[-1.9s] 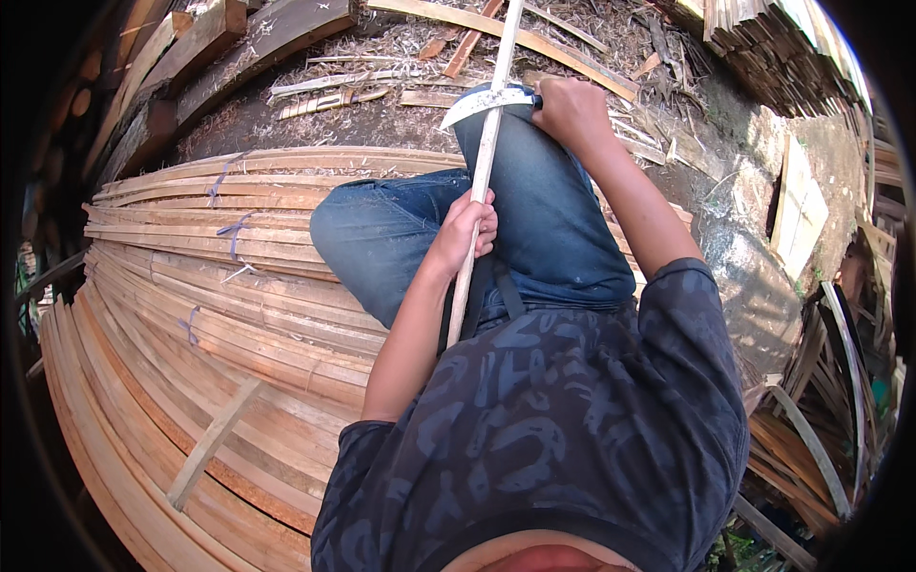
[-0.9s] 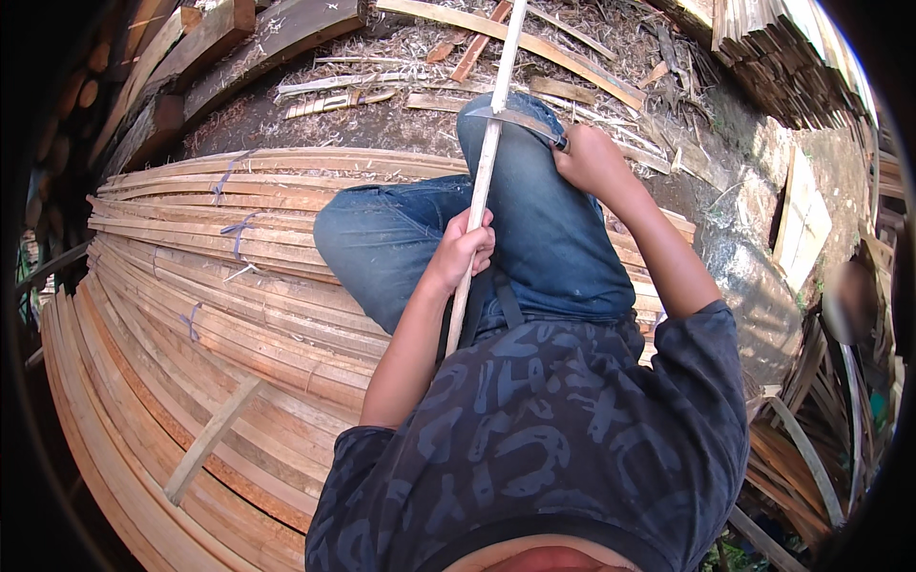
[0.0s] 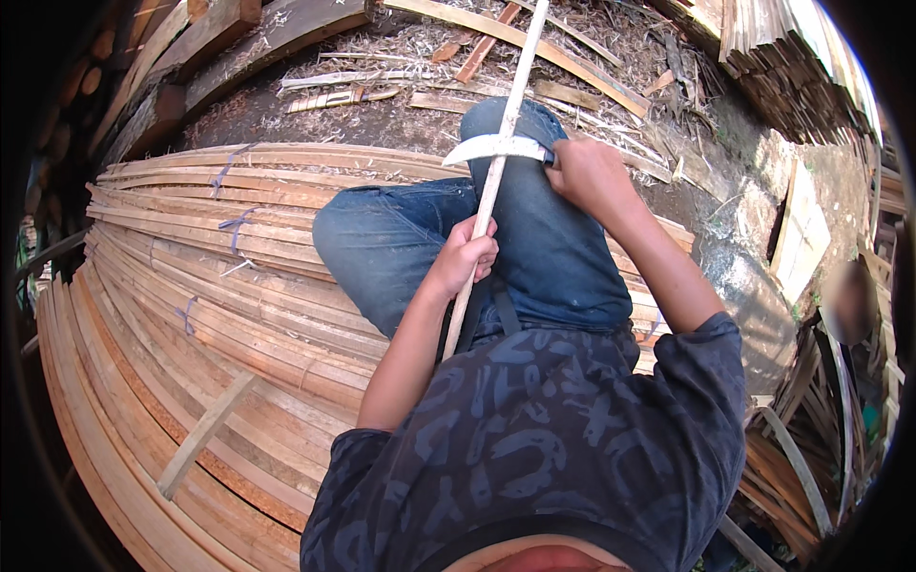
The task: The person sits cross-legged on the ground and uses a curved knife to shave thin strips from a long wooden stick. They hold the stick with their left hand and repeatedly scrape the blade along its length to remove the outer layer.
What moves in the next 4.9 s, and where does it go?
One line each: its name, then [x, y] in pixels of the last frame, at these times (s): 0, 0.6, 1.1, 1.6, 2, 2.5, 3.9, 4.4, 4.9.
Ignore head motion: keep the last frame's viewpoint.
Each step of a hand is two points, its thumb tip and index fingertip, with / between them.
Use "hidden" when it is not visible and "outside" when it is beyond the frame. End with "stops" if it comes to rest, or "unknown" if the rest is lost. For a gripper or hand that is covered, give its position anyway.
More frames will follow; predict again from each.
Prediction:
curved knife: [518, 146] [546, 122] [566, 103] [551, 120] [513, 158] [548, 106] [547, 103] [527, 141] [575, 86]
left hand: [495, 245]/[492, 234] [502, 240]/[496, 227] [506, 241]/[502, 225] [505, 232]/[499, 219] [502, 234]/[496, 220] [506, 226]/[498, 211] [505, 226]/[500, 211] [493, 234]/[495, 211] [496, 248]/[494, 231]
right hand: [551, 163]/[566, 163] [548, 159]/[557, 174] [591, 119]/[598, 117] [554, 158]/[568, 175] [549, 167]/[557, 162] [545, 148]/[576, 152] [544, 144]/[572, 153] [545, 164]/[558, 159] [595, 119]/[583, 128]

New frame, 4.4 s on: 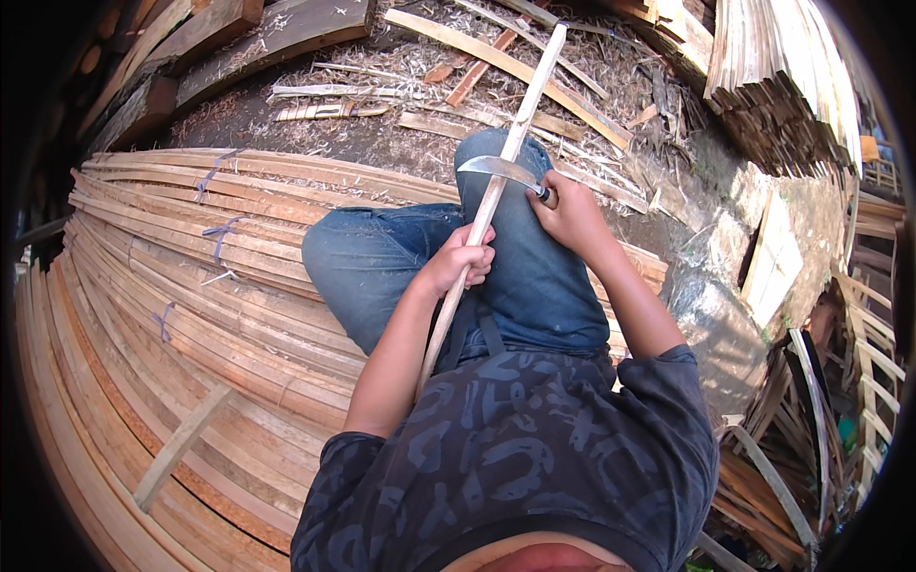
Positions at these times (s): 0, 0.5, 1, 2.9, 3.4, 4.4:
long wooden stick: [488, 203] [495, 212] [489, 218] [493, 238] [499, 228] [500, 230]
curved knife: [518, 174] [570, 126] [582, 138] [539, 223] [558, 182] [549, 210]
left hand: [481, 264]/[484, 242] [482, 277]/[482, 261] [468, 292]/[468, 275] [467, 308]/[480, 269] [478, 309]/[480, 289] [467, 310]/[470, 291]
right hand: [534, 198]/[546, 194] [586, 159]/[573, 166] [597, 170]/[594, 175] [557, 256]/[548, 245] [577, 216]/[584, 199] [550, 249]/[574, 268]

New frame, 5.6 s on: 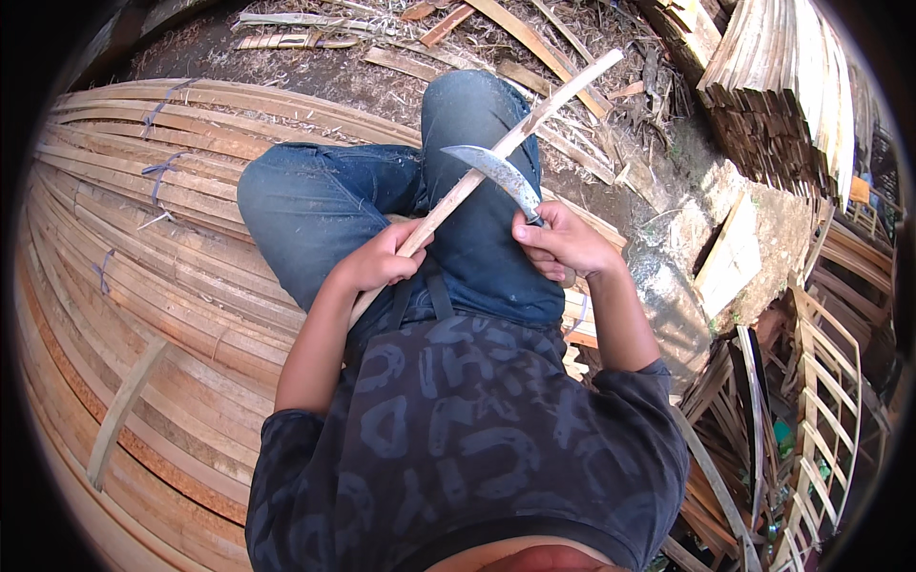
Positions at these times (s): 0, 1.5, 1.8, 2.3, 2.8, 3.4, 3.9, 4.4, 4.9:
curved knife: [511, 182] [539, 139] [538, 143] [511, 180] [550, 145] [596, 127] [495, 174] [539, 134] [513, 167]
left hand: [417, 268]/[416, 247] [436, 267]/[455, 228] [430, 268]/[443, 243] [424, 270]/[425, 248] [423, 268]/[426, 246] [421, 262]/[424, 240] [419, 270]/[421, 248] [427, 259]/[442, 229] [424, 267]/[436, 240]
right hand: [519, 222]/[526, 231] [548, 185]/[557, 175] [551, 182]/[550, 196] [527, 221]/[522, 227] [566, 184]/[554, 196] [586, 165]/[591, 158] [517, 210]/[513, 214] [562, 170]/[567, 163] [534, 207]/[531, 207]

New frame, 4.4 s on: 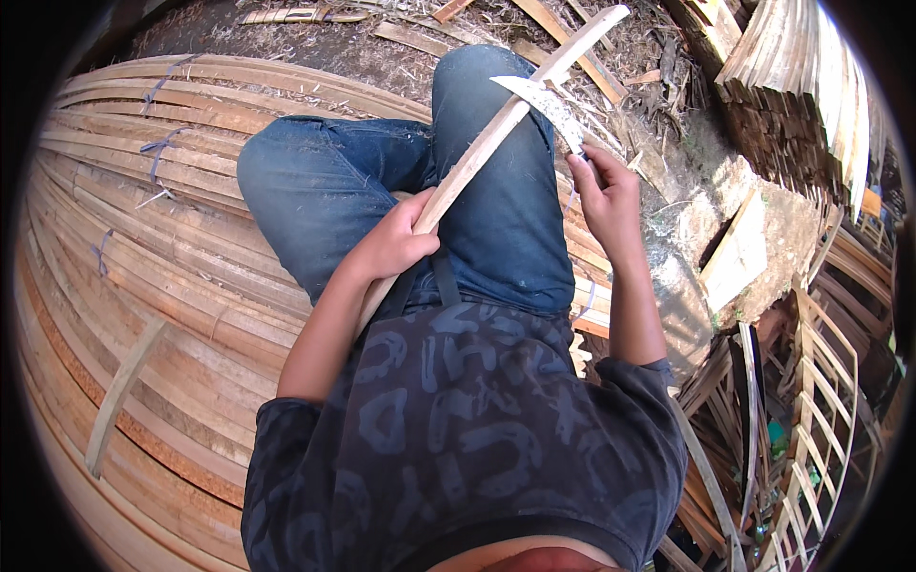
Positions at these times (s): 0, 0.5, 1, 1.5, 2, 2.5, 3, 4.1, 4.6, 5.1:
curved knife: [557, 114] [528, 147] [561, 122] [525, 140] [548, 113] [516, 148] [655, 108] [613, 132] [546, 157] [520, 163]
right hand: [579, 153]/[584, 146] [549, 190]/[545, 190] [578, 160]/[582, 155] [543, 185]/[543, 181] [560, 159]/[569, 151] [541, 187]/[547, 176] [652, 139]/[645, 139] [622, 172]/[610, 178] [591, 171]/[595, 166] [553, 194]/[562, 183]

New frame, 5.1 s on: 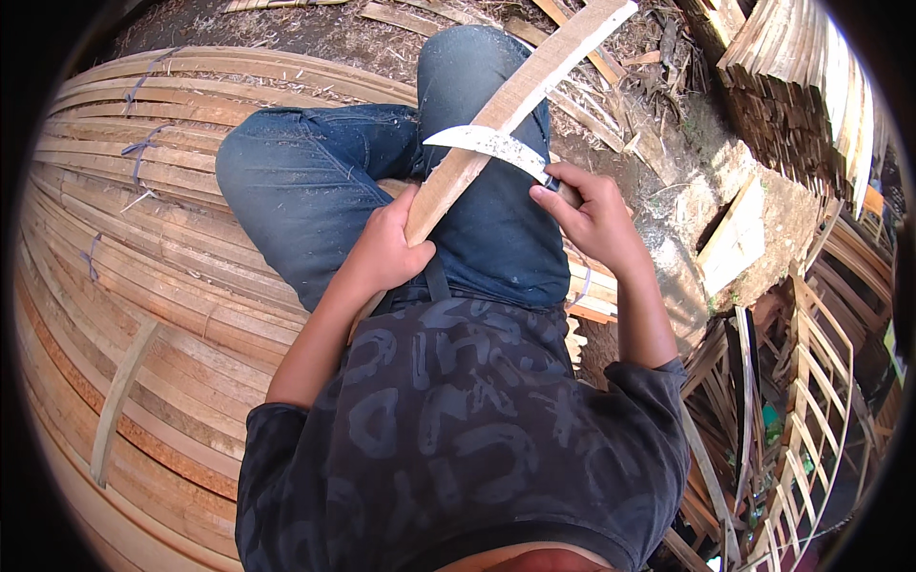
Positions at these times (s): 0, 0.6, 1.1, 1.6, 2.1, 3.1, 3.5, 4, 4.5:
long wooden stick: [469, 154] [469, 147] [473, 150] [469, 147] [469, 147] [466, 149] [467, 148] [481, 140] [479, 139]
curved knife: [512, 152] [498, 166] [564, 103] [559, 93] [512, 136] [491, 145] [572, 86] [602, 102] [603, 67]
right hand: [548, 186]/[557, 173] [544, 183]/[555, 169] [575, 144]/[588, 137] [567, 142]/[581, 135] [561, 159]/[579, 158] [508, 171]/[548, 178] [590, 102]/[622, 127] [614, 121]/[631, 156] [608, 82]/[647, 114]

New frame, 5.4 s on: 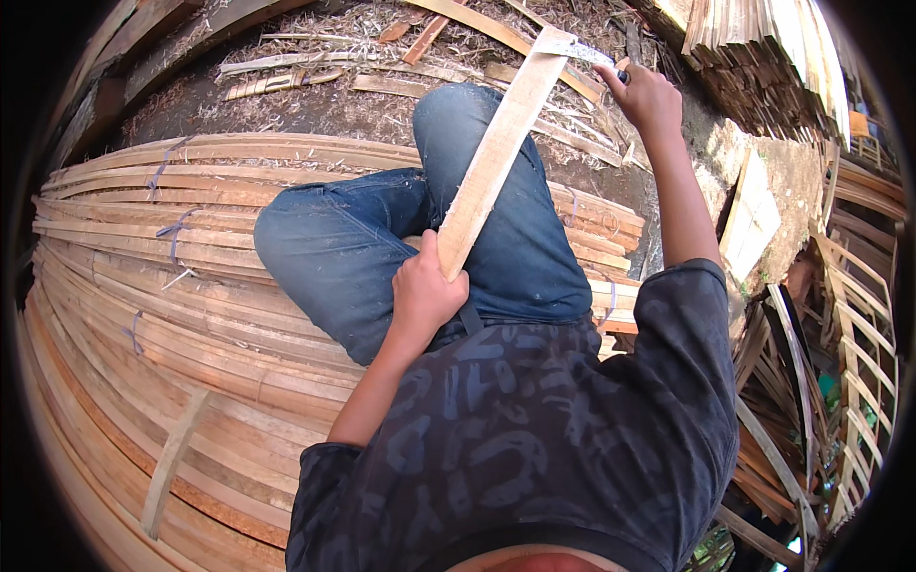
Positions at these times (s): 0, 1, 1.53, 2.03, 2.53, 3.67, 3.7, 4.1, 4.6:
long wooden stick: [484, 180] [473, 183] [480, 181] [454, 185] [453, 171] [456, 175] stops
curved knife: [588, 54] [574, 111] [683, 57] [541, 115] [508, 75] [481, 104] [487, 88] [520, 73] [622, 88]
left hand: [453, 269]/[436, 250] [447, 275]/[442, 243] [451, 277]/[447, 245] [426, 295]/[432, 268] [421, 292]/[435, 266] [424, 291]/[437, 266] [425, 291]/[438, 265] [428, 287]/[440, 262] [430, 285]/[440, 260]
right hand: [593, 69]/[631, 85] [571, 132]/[573, 169] [676, 63]/[679, 95] [549, 130]/[555, 161] [515, 84]/[560, 89] [489, 118]/[542, 117] [509, 94]/[560, 100] [526, 88]/[566, 101] [628, 93]/[637, 125]

